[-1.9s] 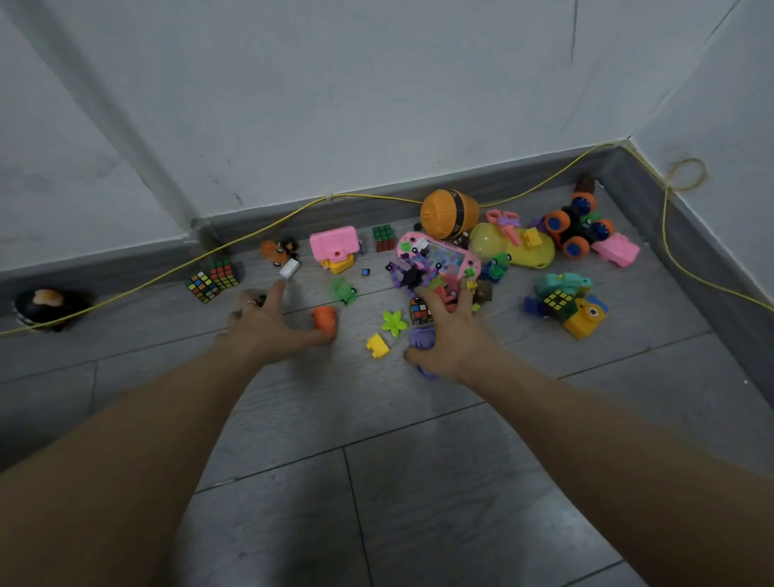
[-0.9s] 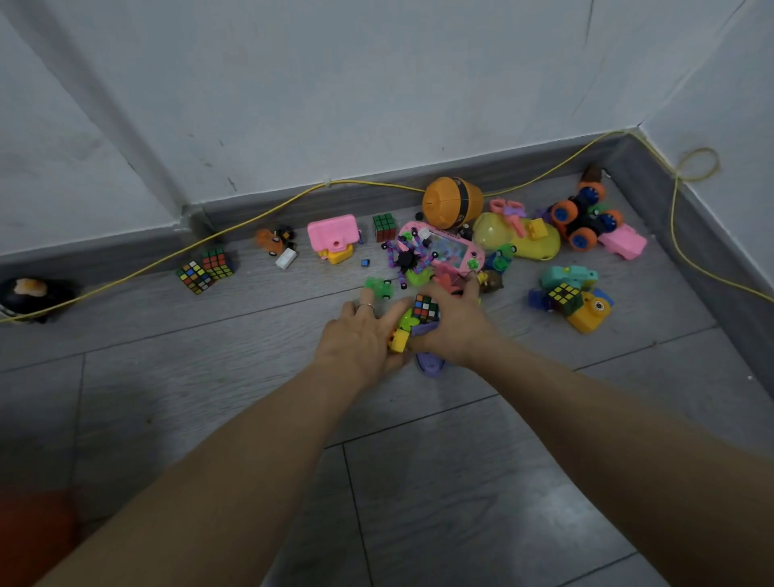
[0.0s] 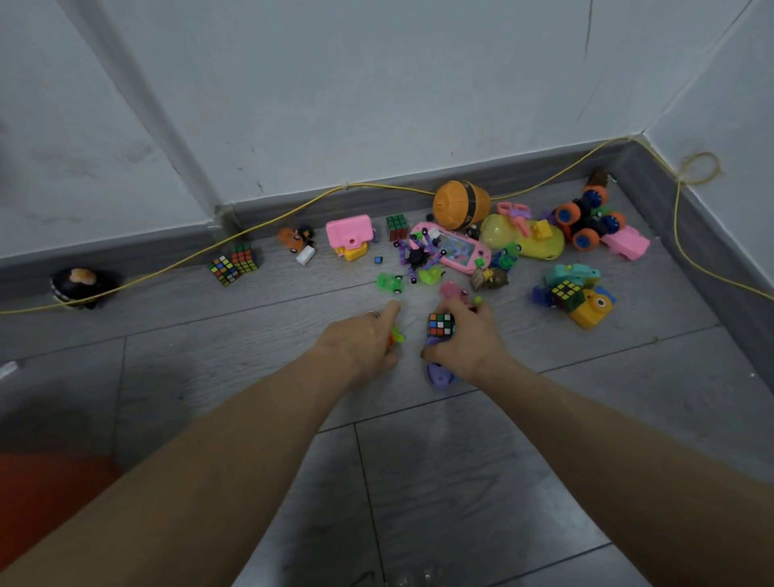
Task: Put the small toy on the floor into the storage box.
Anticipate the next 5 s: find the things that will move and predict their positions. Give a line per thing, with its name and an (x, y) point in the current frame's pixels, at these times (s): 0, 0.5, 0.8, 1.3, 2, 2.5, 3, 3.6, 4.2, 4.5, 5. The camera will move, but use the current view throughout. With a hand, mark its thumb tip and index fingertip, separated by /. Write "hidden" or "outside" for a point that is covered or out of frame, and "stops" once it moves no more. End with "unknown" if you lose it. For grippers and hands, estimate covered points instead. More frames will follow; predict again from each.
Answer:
bunch of small orange, green and yellow toys: (395, 336) (373, 328) (151, 267) outside hidden hidden hidden hidden hidden hidden hidden
bunch of puzzle cube and purple and blue toys: (440, 339) (440, 327) (267, 270) outside hidden hidden hidden hidden hidden hidden hidden
bunch of puzzle cube with teal and yellow toy cameras: (576, 294) (576, 294) (576, 294) (576, 294) (576, 294) (568, 289) (517, 295) (498, 299) (499, 302) (510, 290) (519, 294)
bunch of lime brick and small figures: hidden hidden hidden hidden hidden (482, 305) (482, 305) (468, 314) (472, 331) (471, 333) (452, 321)
purple and black spider-like toy: (418, 257) (418, 257) (418, 257) (418, 257) (418, 257) (418, 257) (418, 257) (422, 263) (425, 273) stops
left hand: (397, 348)/(397, 305) (379, 334)/(380, 324) (197, 272)/(194, 261) outside (315, 312)/(307, 275) (417, 321)/(392, 257) (468, 326)/(452, 262) (472, 333)/(463, 273) (464, 332)/(462, 292) (482, 357)/(472, 305) (456, 323)/(450, 307)
right hand: (425, 354)/(437, 321) (418, 335)/(434, 298) (223, 278)/(259, 232) outside (426, 343)/(442, 300) (533, 289)/(575, 258) (496, 312)/(515, 282) (484, 327)/(489, 284) (480, 328)/(486, 294) (491, 306)/(496, 285) (496, 308)/(519, 292)

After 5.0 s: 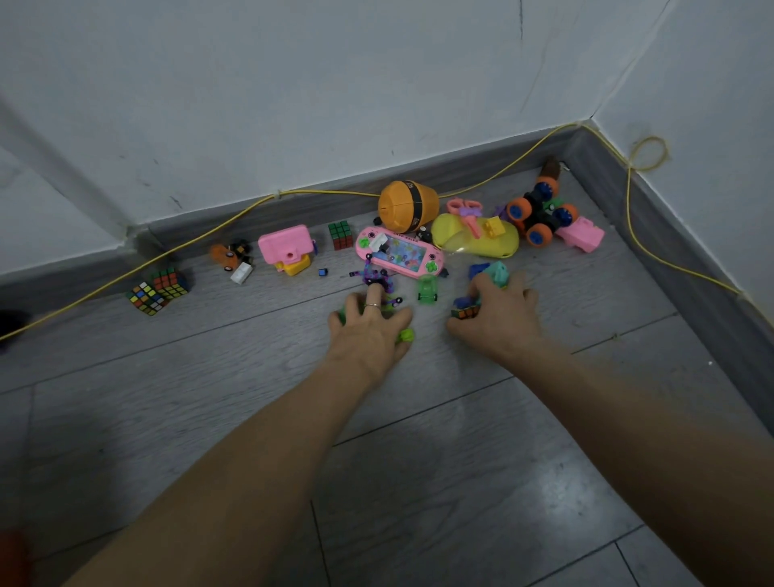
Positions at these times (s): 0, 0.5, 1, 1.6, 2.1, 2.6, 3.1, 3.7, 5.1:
bunch of puzzle cube with teal and yellow toy cameras: (476, 298) (465, 303) (420, 327) outside outside stops
bunch of lime brick and small figures: (406, 334) (391, 324) (316, 305) outside outside stops
purple and black spider-like toy: (376, 281) (352, 283) (282, 265) (195, 308) (195, 308) (195, 308) (200, 315) (275, 337) (459, 327)
small translucent pink toy car: (409, 303) (409, 303) (409, 303) hidden hidden hidden (370, 348) hidden hidden
small translucent green toy car: (427, 289) (427, 289) (427, 289) (427, 289) (427, 289) (427, 289) (387, 303) (355, 359) (557, 217)
blue square block: (478, 270) (478, 270) (478, 270) (478, 270) (478, 270) (478, 270) (478, 270) (478, 270) (496, 273)
left hand: (410, 336)/(403, 318) (396, 331)/(384, 313) (325, 317)/(311, 301) outside outside (207, 358)/(190, 304) (229, 349)/(208, 314) (261, 346)/(231, 328) (505, 265)/(476, 232)
right hand: (450, 317)/(473, 298) (436, 325)/(455, 308) (378, 308)/(396, 308) unknown

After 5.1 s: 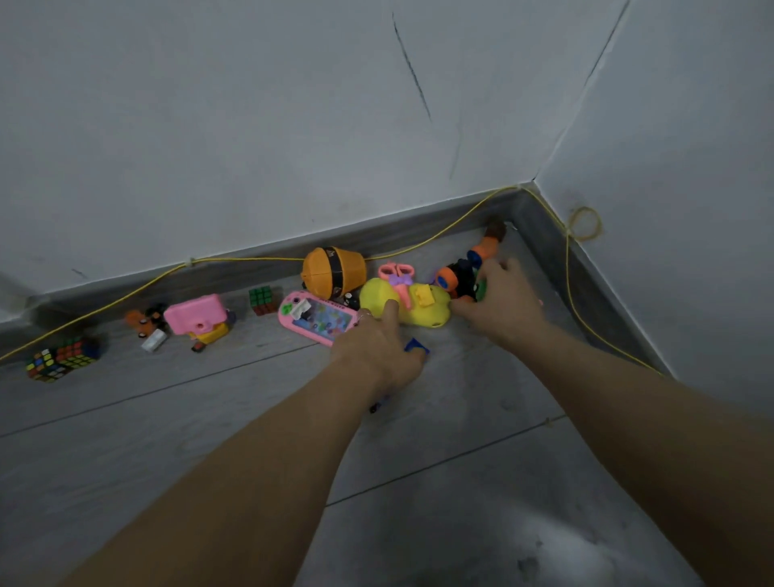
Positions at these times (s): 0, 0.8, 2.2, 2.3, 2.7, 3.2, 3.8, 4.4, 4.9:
yellow oblong case with pink scissors: (405, 301) (405, 301) (405, 301) (405, 301) (405, 301) (405, 301) (405, 301) (395, 312) (409, 332)
pink toy camera: (528, 299) (528, 299) (528, 299) (528, 299) (528, 299) (528, 299) (528, 299) (523, 282) (502, 237)
left hand: (420, 343)/(395, 303) (428, 367)/(430, 331) unknown

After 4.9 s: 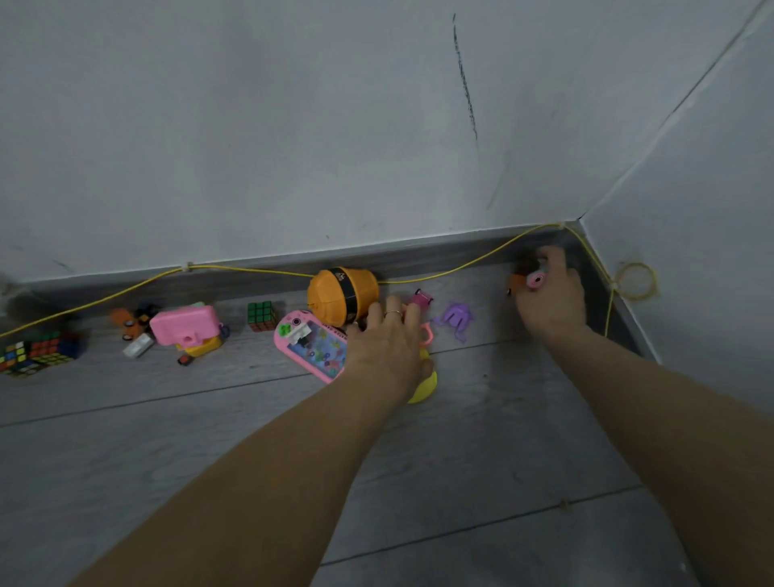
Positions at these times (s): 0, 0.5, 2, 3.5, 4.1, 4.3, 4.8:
yellow oblong case with pink scissors: (420, 373) (416, 376) (378, 377) hidden hidden hidden hidden
pink toy camera: (536, 280) (520, 285) (430, 399) hidden outside stops
brown and orange toy figure: (520, 281) hidden (403, 379) hidden outside stops
small purple plastic toy: (456, 318) (456, 318) hidden hidden outside stops
left hand: (430, 355)/(409, 307) (440, 335)/(435, 290) (421, 422)/(366, 345) unknown
right hand: (519, 280)/(536, 258) (494, 292)/(514, 272) (388, 368)/(409, 346) unknown

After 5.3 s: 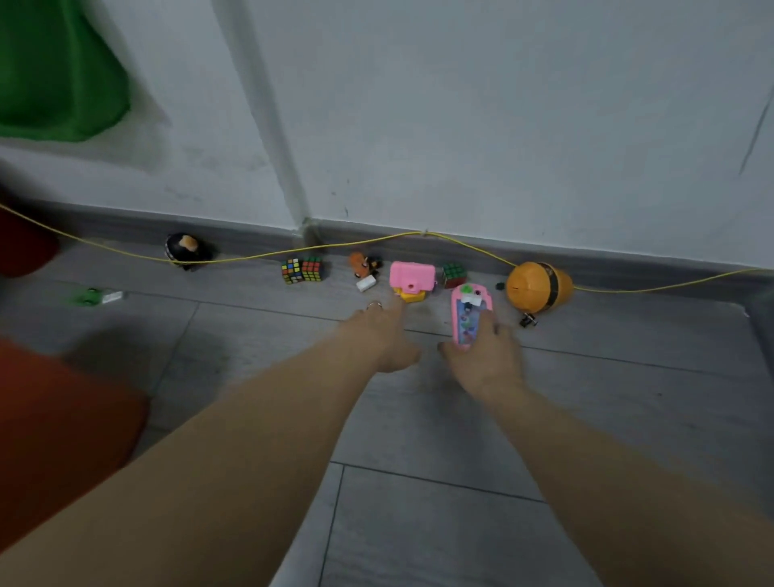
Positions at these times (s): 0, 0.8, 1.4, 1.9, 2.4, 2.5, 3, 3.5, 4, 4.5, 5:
pink handheld water game: (470, 316) (470, 316) (470, 316) (470, 316) (445, 326) (447, 326) (448, 323) (449, 323) (448, 322) (449, 321) (453, 309)
orange toy barrel with black stripe: (538, 287) (538, 287) (538, 287) (508, 302) (492, 325) (496, 337) (488, 363) (490, 371) (477, 376) (482, 368) (492, 398)
tiny black toy car: (528, 320) (528, 320) (518, 350) hidden hidden hidden (533, 352) (545, 386) hidden hidden hidden
left hand: (415, 351)/(400, 300) (405, 339)/(401, 290) (434, 307)/(421, 253) (430, 279)/(412, 268) (460, 306)/(439, 280) (461, 321)/(446, 283) (456, 335)/(445, 289) (459, 337)/(441, 285) (459, 338)/(438, 286) (462, 335)/(441, 289) (480, 333)/(447, 274)
right hand: (443, 344)/(480, 316) (460, 370)/(459, 350) (515, 327)/(517, 324) (495, 268)/(529, 276) (528, 298)/(524, 322) (541, 318)/(539, 333) (524, 350)/(528, 343) (536, 374)/(544, 373) (516, 346)/(506, 369) (514, 315)/(521, 327) (522, 331)/(517, 354)

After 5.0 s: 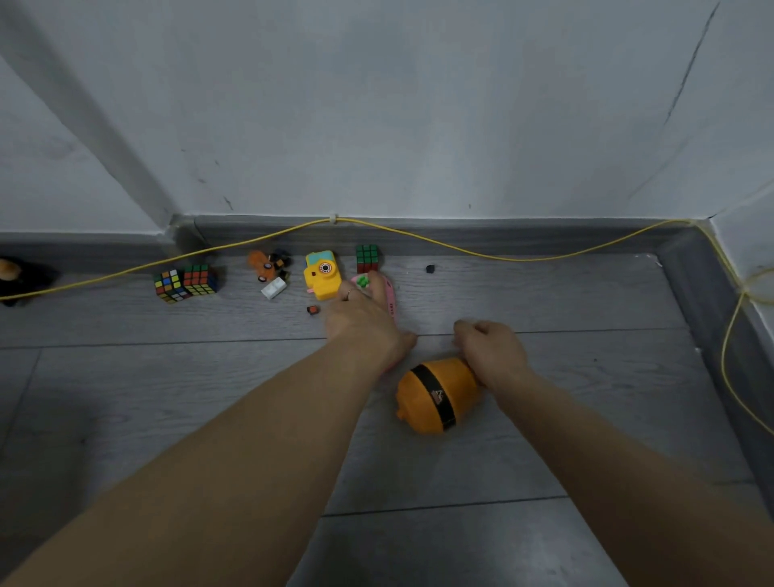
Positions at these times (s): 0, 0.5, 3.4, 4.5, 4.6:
pink handheld water game: (382, 305) (377, 340) hidden hidden hidden
orange toy barrel with black stripe: (437, 395) (457, 440) hidden hidden hidden
left hand: (416, 328)/(369, 265) (402, 344)/(363, 275) unknown
right hand: (460, 320)/(457, 344) (451, 343)/(461, 375) unknown

